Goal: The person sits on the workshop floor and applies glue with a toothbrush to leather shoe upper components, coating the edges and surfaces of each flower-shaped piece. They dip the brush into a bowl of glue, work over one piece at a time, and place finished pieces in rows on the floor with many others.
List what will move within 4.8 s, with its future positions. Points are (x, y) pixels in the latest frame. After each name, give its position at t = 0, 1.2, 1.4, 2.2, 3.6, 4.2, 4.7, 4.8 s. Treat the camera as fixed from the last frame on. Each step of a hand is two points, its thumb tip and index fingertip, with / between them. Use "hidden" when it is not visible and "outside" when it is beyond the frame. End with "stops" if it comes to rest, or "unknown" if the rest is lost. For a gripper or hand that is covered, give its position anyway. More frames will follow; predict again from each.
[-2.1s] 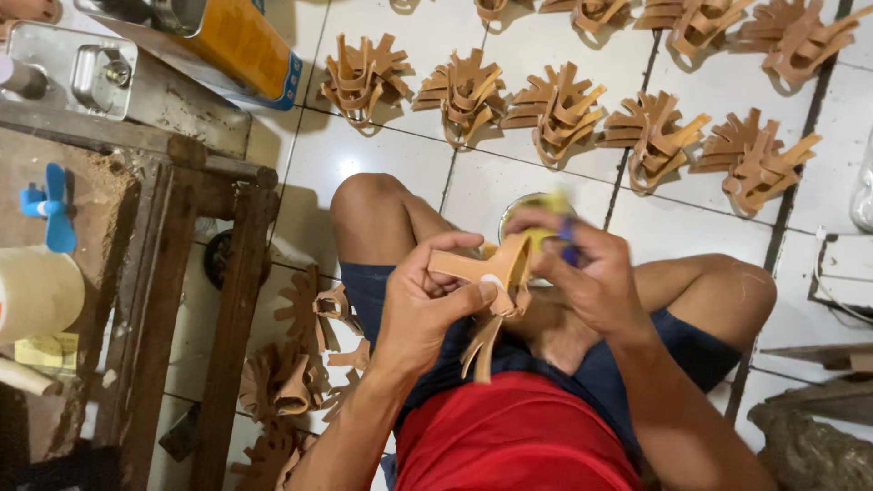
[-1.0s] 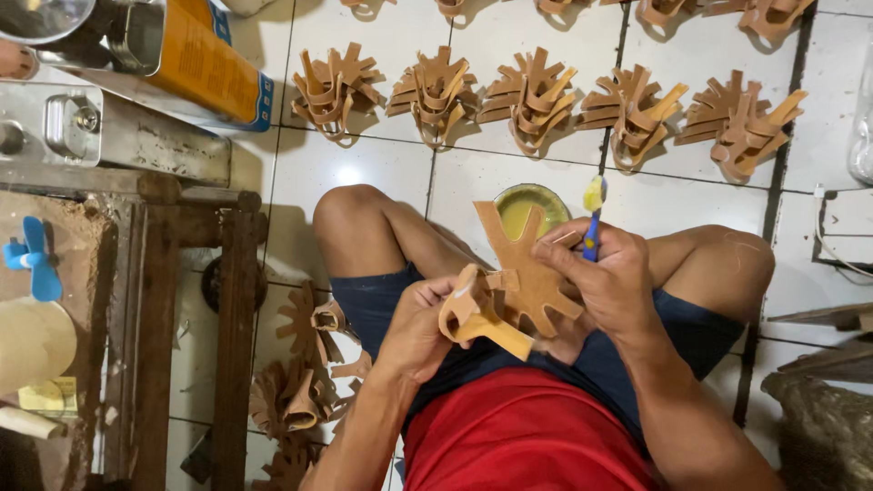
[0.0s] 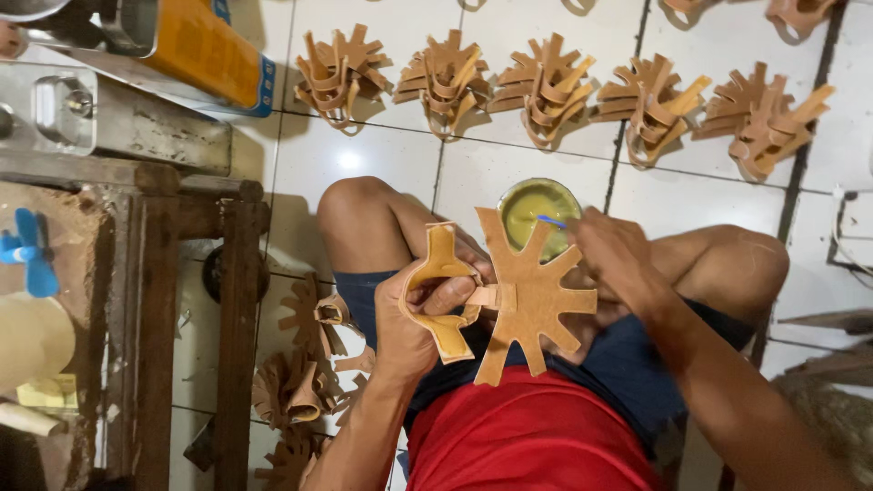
blue toothbrush: (557, 224) (594, 262) (599, 268) (601, 259) (685, 228) (639, 236) (664, 229) (647, 237)
tan flower-shaped leather shoe upper: (502, 295) (503, 335) (505, 339) (527, 315) (513, 297) (527, 300) (543, 279) (542, 299)
left hand: (466, 279)/(471, 263) (515, 271)/(527, 240) (524, 276)/(534, 245) (506, 301)/(542, 279) (520, 307)/(528, 276) (524, 297)/(542, 275) (471, 261)/(497, 235) (492, 289)/(521, 259)
right hand: (573, 232)/(573, 243) (614, 272)/(608, 244) (626, 268)/(616, 247) (617, 272)/(605, 244) (690, 252)/(677, 232) (658, 258)/(646, 235) (623, 250)/(626, 248) (606, 256)/(610, 254)

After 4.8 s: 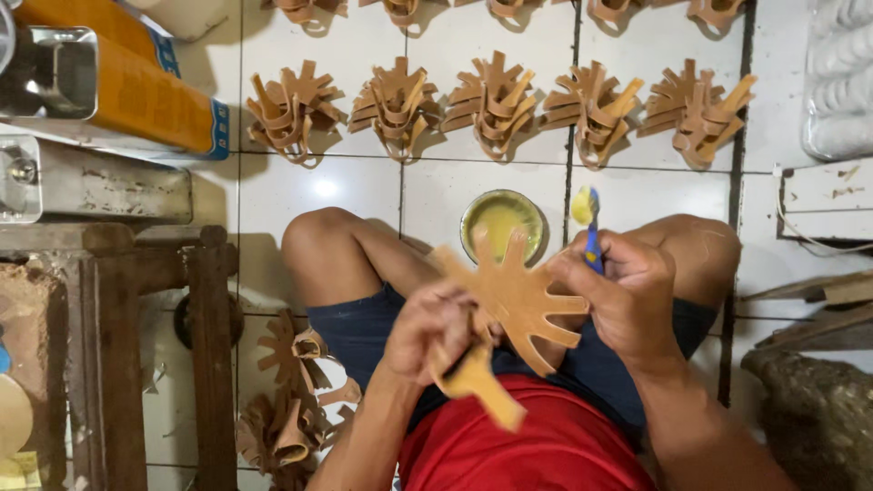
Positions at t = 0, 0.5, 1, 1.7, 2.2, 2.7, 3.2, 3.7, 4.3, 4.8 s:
blue toothbrush: (592, 240) (733, 176) (556, 267) (556, 275) (549, 274) (549, 268) (526, 230) (621, 217) (612, 181) (573, 239)
tan flower-shaped leather shoe upper: (502, 311) (456, 309) (456, 310) (458, 314) (440, 290) (444, 287) (433, 289) (420, 276) (437, 271) (458, 248)
left hand: (453, 308)/(477, 276) (478, 311)/(479, 310) (481, 311)/(490, 265) (477, 318)/(490, 269) (454, 281)/(453, 236) (456, 277)/(454, 230) (440, 279)/(440, 241) (431, 265)/(436, 233) (450, 265)/(447, 222) (472, 246)/(490, 226)
right hand: (558, 262)/(562, 260) (744, 180)/(703, 183) (572, 276)/(559, 257) (578, 283)/(559, 266) (569, 284)/(555, 260) (573, 277)/(560, 256) (529, 239)/(523, 224) (624, 223)/(622, 209) (634, 203)/(621, 189) (600, 255)/(586, 236)

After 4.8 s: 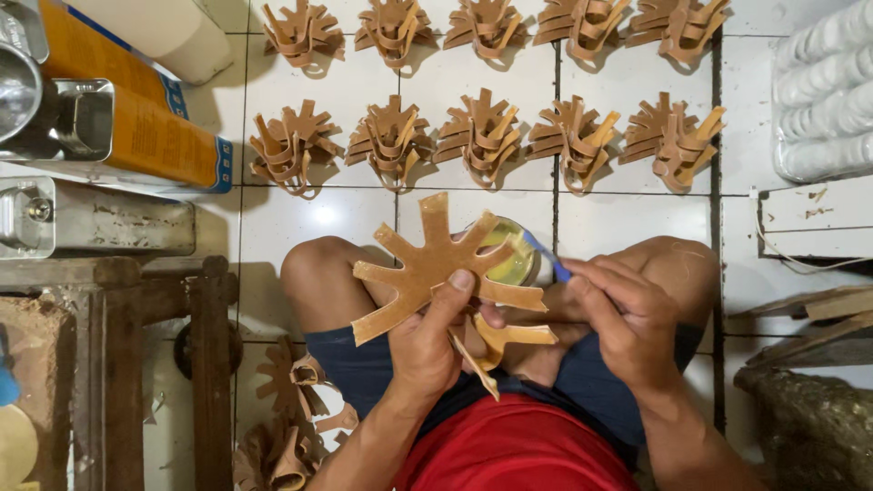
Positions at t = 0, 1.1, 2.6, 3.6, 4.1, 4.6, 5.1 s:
blue toothbrush: (557, 267) (562, 270) (560, 311) outside (548, 87) (572, 224) (439, 298)
tan flower-shaped leather shoe upper: (447, 278) (436, 267) (452, 252) outside (482, 31) stops
tan flower-shaped leather shoe upper: (306, 374) (306, 374) (306, 374) hidden hidden (295, 377) (350, 322)
left hand: (459, 277)/(477, 257) (449, 260)/(483, 257) (471, 246)/(485, 242) (459, 253)/(468, 233) (316, 304)/(306, 291) (293, 374)/(284, 349) (361, 328)/(344, 315)
right hand: (582, 282)/(568, 264) (581, 288)/(569, 271) (531, 315)/(543, 272) outside (532, 104)/(534, 91) (552, 233)/(546, 227) (409, 328)/(411, 302)

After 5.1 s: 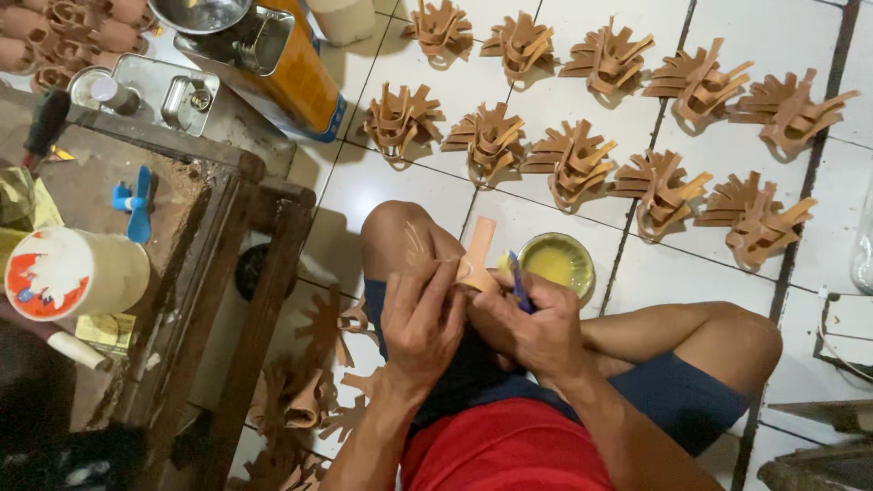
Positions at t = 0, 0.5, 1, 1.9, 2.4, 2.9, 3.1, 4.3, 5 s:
blue toothbrush: (520, 284) (534, 273) (584, 280) (626, 291) (605, 273) (580, 281) (729, 272) (679, 268) (640, 294)
tan flower-shaped leather shoe upper: (461, 265) (490, 275) (521, 274) (542, 295) (531, 289) (509, 266) (513, 268) (605, 293) (596, 305)
left hand: (454, 280)/(451, 261) (484, 303)/(492, 278) (519, 310)/(521, 278) (502, 295)/(520, 299) (496, 280)/(499, 267) (478, 275)/(480, 256) (491, 270)/(495, 245) (549, 302)/(555, 281) (543, 313)/(575, 293)
right hand: (485, 301)/(490, 280) (517, 298)/(512, 304) (547, 269)/(544, 284) (572, 298)/(571, 297) (583, 288)/(574, 281) (602, 300)/(601, 289) (732, 296)/(733, 290) (691, 286)/(691, 265) (646, 305)/(638, 285)

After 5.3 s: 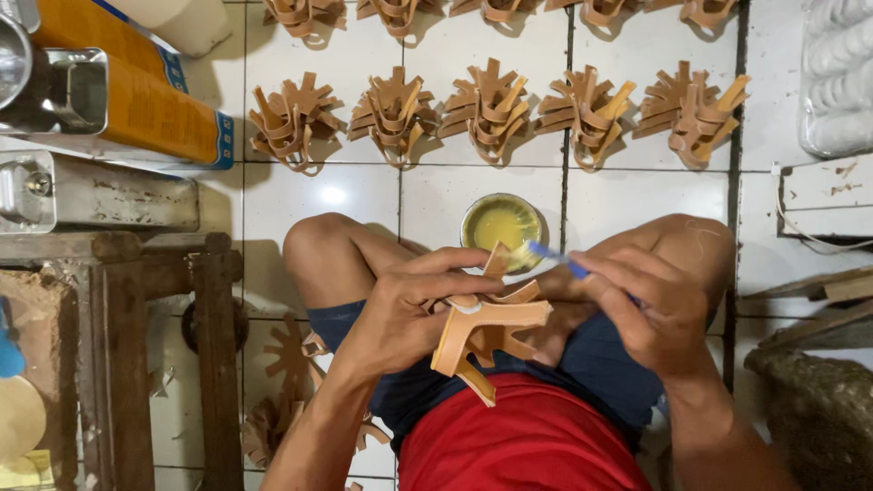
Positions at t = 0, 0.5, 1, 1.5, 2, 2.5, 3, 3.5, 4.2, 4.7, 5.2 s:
blue toothbrush: (573, 267) (586, 260) (562, 264) (578, 276) (565, 275) (605, 237) (547, 257) (595, 223) (601, 228) (555, 258) (610, 245)
tan flower-shaped leather shoe upper: (486, 325) (475, 319) (474, 323) (459, 310) (469, 317) (489, 293) (478, 323) (440, 316) (432, 294) (467, 309) (461, 299)
left hand: (474, 313)/(498, 283) (479, 319)/(494, 286) (479, 326)/(493, 291) (446, 291)/(476, 284) (457, 296)/(485, 297) (418, 280)/(450, 261) (473, 315)/(485, 288) (442, 316)/(449, 286) (430, 290)/(436, 273) (482, 309)/(492, 269) (473, 299)/(475, 285)
right hand: (580, 273)/(570, 257) (605, 272)/(592, 251) (585, 269)/(568, 259) (599, 283)/(587, 268) (588, 277)/(575, 265) (573, 260)/(566, 259) (561, 276)/(546, 247) (611, 232)/(600, 214) (615, 250)/(608, 227) (568, 263)/(560, 240) (632, 251)/(619, 247)

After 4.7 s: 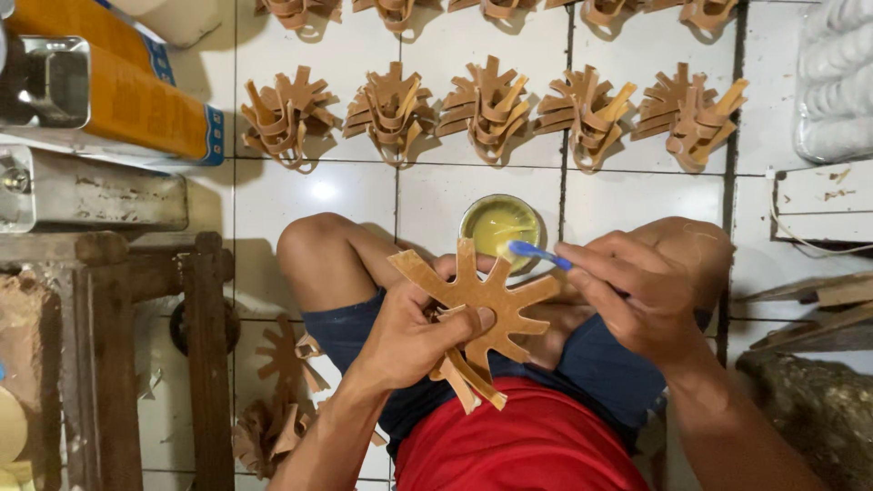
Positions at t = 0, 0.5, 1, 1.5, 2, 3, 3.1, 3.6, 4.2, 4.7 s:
blue toothbrush: (562, 262) (618, 249) (571, 271) (618, 244) (576, 273) (662, 230) (695, 240) (561, 263) (579, 281) (566, 262)
tan flower-shaped leather shoe upper: (475, 314) (465, 302) (465, 307) (458, 307) (456, 290) (447, 287) (445, 282) (444, 278) (428, 266) (419, 259)
left hand: (490, 314)/(500, 273) (478, 303)/(479, 288) (476, 306)/(493, 261) (469, 309)/(488, 258) (468, 284)/(472, 226) (447, 280)/(456, 230) (444, 270)/(465, 237) (437, 266)/(465, 251) (428, 264)/(460, 262) (418, 249)/(467, 273)
right hand: (575, 267)/(568, 244) (640, 256)/(627, 252) (593, 277)/(576, 261) (634, 257)/(620, 246) (597, 292)/(590, 273) (680, 245)/(669, 224) (705, 263)/(685, 244) (577, 282)/(577, 257) (598, 301)/(584, 280) (579, 273)/(576, 250)

